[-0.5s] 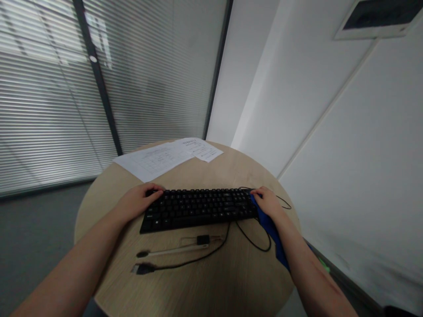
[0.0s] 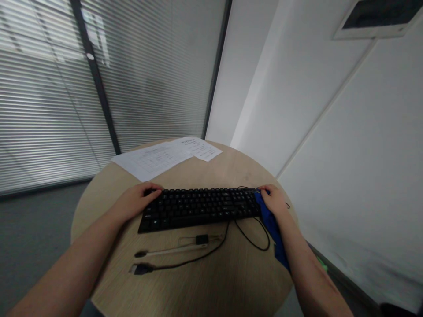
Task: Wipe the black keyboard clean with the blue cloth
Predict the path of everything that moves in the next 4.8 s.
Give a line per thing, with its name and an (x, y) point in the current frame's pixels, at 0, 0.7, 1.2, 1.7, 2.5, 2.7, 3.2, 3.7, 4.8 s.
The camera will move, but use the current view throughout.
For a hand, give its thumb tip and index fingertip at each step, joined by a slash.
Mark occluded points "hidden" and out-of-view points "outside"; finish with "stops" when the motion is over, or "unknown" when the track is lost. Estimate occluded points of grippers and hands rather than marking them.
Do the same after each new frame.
blue cloth: (272, 229) (271, 230) (279, 219) (275, 227) (274, 228) (274, 229) (274, 229) (273, 228) (199, 224)
left hand: (163, 191)/(163, 192) (162, 191)/(162, 192) (162, 191)/(163, 192) (163, 190)/(162, 192) (163, 191)/(162, 192) (162, 191)/(162, 192) (162, 191)/(162, 192) (162, 191)/(162, 192) (147, 187)/(150, 191)
right hand: (263, 190)/(258, 190) (258, 194)/(254, 194) (294, 185)/(284, 186) (265, 191)/(261, 186) (257, 191)/(258, 189) (256, 191)/(256, 191) (257, 191)/(256, 187) (257, 192)/(256, 187) (159, 199)/(156, 197)

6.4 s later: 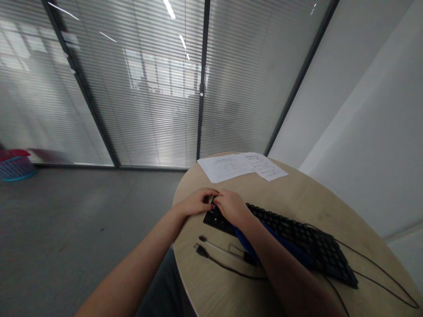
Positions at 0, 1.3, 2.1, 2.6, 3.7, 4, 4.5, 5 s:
blue cloth: (247, 242) (252, 236) (249, 241) (255, 236) (258, 237) (255, 241) (254, 241) (262, 240)
left hand: (212, 208)/(221, 197) (214, 209)/(221, 198) (213, 206)/(215, 207) (214, 205)/(216, 206) (218, 206)/(221, 206) stops
right hand: (216, 203)/(216, 207) (225, 201)/(222, 201) (224, 204)/(221, 207) (233, 199)/(229, 199) (238, 201)/(234, 202) (235, 208)/(231, 210) (235, 208)/(231, 210) (246, 209)/(239, 210)

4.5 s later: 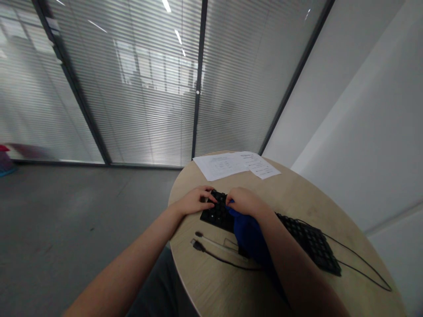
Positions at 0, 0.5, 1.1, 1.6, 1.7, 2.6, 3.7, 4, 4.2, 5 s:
blue cloth: (249, 236) (255, 234) (251, 237) (271, 240) (277, 242) (266, 254) (267, 261) stops
left hand: (213, 207)/(216, 203) (214, 206)/(217, 204) (213, 206)/(217, 203) (214, 205)/(217, 203) (214, 204)/(217, 203) (214, 188)/(215, 189) (234, 194)/(231, 197) stops
right hand: (231, 204)/(227, 206) (241, 206)/(235, 207) (235, 205)/(230, 207) (259, 204)/(251, 205) (269, 206)/(261, 208) (242, 209)/(239, 208) (239, 210)/(237, 211) (240, 208)/(238, 209) (239, 209)/(238, 211) (244, 210)/(242, 211)

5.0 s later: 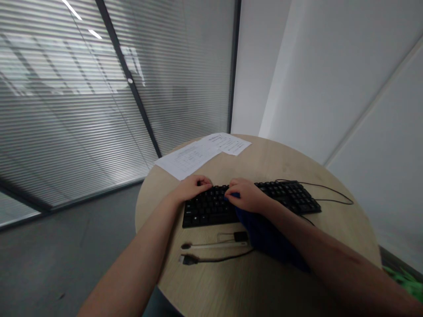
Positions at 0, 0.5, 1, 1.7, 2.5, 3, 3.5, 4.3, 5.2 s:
blue cloth: (264, 235) (267, 237) (270, 233) (269, 236) (272, 233) (271, 234) (272, 230) stops
right hand: (228, 198)/(226, 200) (228, 198)/(227, 200) (237, 195)/(232, 193) (234, 195)/(231, 198) (242, 193)/(238, 195) (239, 195)/(237, 198) (246, 190)/(244, 193) (245, 193)/(242, 195) (252, 188)/(249, 189)

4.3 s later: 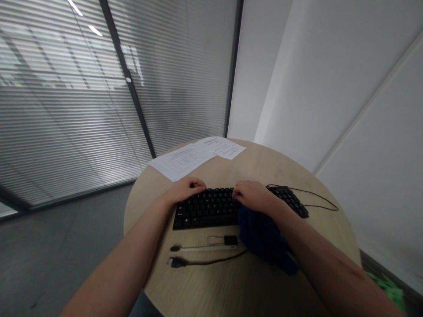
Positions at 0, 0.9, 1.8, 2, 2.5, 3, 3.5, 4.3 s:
blue cloth: (262, 236) (265, 234) (265, 237) (266, 233) (266, 235) (266, 234) (313, 246) (289, 248)
right hand: (237, 197)/(235, 199) (244, 193)/(242, 194) (245, 197)/(242, 199) (250, 193)/(247, 194) (250, 198)/(246, 200) (252, 196)/(248, 199) (300, 198)/(300, 201) (254, 197)/(251, 199)

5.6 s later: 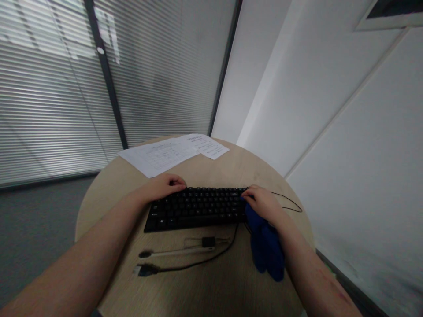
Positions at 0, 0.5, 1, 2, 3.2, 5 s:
right hand: (245, 196)/(242, 197) (246, 198)/(243, 200) (249, 198)/(246, 199) (256, 194)/(253, 194) (259, 197)/(256, 197) (267, 198)/(265, 199)

